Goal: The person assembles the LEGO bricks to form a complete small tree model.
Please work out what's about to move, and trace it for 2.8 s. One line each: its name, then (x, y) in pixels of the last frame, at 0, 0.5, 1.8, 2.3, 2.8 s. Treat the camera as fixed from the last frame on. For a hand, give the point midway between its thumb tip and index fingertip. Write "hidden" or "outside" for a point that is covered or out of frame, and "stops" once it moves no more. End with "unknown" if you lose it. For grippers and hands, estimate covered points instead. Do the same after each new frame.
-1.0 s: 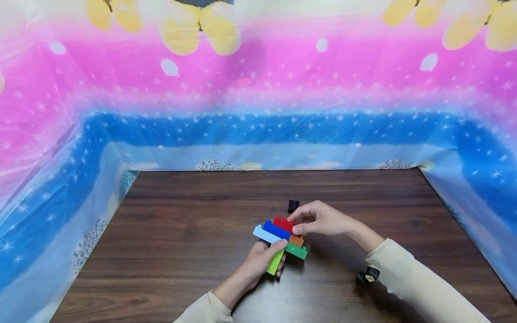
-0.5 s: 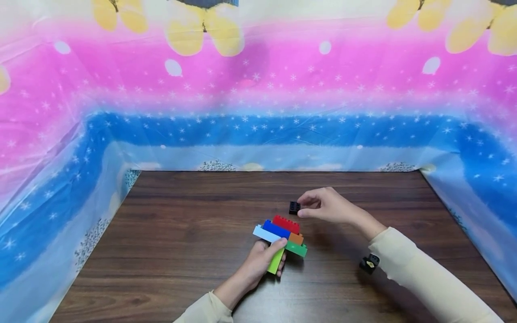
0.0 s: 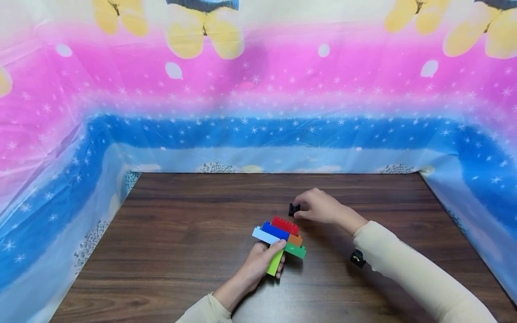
small black LEGO brick: (294, 210) (294, 210) (289, 219) stops

